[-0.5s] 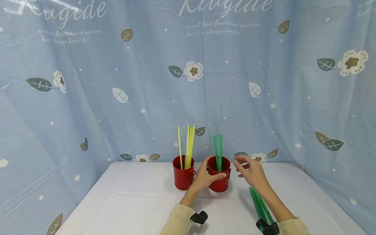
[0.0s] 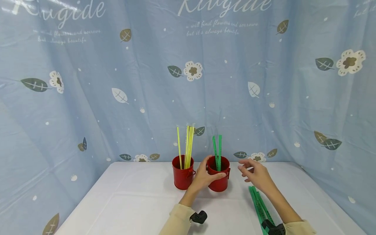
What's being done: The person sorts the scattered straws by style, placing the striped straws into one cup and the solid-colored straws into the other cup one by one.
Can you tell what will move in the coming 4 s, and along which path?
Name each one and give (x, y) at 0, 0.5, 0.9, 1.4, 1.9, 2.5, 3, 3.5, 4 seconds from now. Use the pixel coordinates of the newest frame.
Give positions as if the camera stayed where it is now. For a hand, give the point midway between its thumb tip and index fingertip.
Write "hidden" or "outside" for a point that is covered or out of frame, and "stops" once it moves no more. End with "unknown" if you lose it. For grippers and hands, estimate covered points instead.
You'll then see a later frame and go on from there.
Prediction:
right hand: (238, 167) (240, 176) (243, 182) (247, 187) (246, 191) (245, 196) stops

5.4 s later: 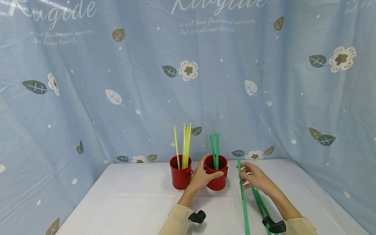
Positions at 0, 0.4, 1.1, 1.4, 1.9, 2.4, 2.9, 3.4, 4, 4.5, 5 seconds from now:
green wrapped straw: (243, 197) (241, 192) (240, 181) (239, 170) (233, 149) (230, 141) (224, 148) (220, 158) stops
right hand: (238, 172) (241, 166) (241, 160) (238, 152) (234, 133) (232, 127) (225, 136) (221, 148) (220, 150) (223, 151) (231, 157)

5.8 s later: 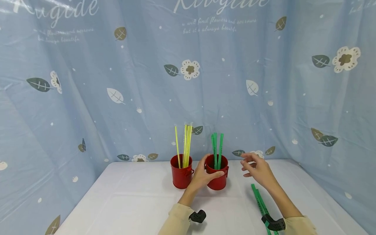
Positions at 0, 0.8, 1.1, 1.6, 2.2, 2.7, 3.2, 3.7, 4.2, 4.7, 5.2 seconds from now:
green wrapped straw: (261, 210) (261, 210) (261, 210) (261, 210) (259, 210) (258, 210) (257, 209) (255, 209) (252, 209) stops
right hand: (241, 161) (242, 175) (245, 180) (250, 186) (248, 192) (248, 196) (248, 196) (246, 196) (243, 193) (242, 188) (240, 187)

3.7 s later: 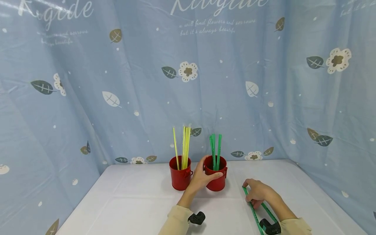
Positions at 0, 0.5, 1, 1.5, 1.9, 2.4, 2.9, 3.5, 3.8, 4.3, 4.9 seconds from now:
green wrapped straw: (254, 211) (251, 210) (250, 208) (249, 208) (246, 204) (241, 199) (235, 181) (230, 160) (229, 151) (229, 145) (227, 150)
right hand: (245, 198) (242, 195) (240, 190) (239, 188) (238, 181) (233, 171) (234, 156) (234, 138) (236, 131) (238, 127) (235, 135)

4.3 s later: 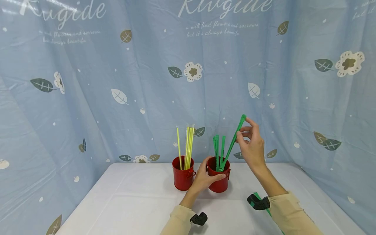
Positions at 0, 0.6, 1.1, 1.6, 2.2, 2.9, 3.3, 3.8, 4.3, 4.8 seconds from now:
green wrapped straw: (233, 143) (231, 149) (228, 156) (227, 160) stops
right hand: (241, 126) (238, 134) (233, 141) (232, 145) (231, 149) (234, 153) (240, 159) (244, 161) (246, 166) (249, 176)

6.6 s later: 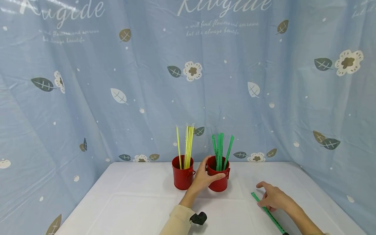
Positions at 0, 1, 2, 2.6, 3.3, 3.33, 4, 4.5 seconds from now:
green wrapped straw: (269, 213) (267, 214) (259, 210) (257, 209) (253, 203) (253, 203) (241, 186) (235, 164)
right hand: (258, 198) (259, 203) (252, 195) (250, 192) (245, 182) (245, 182) (241, 162) (238, 144)

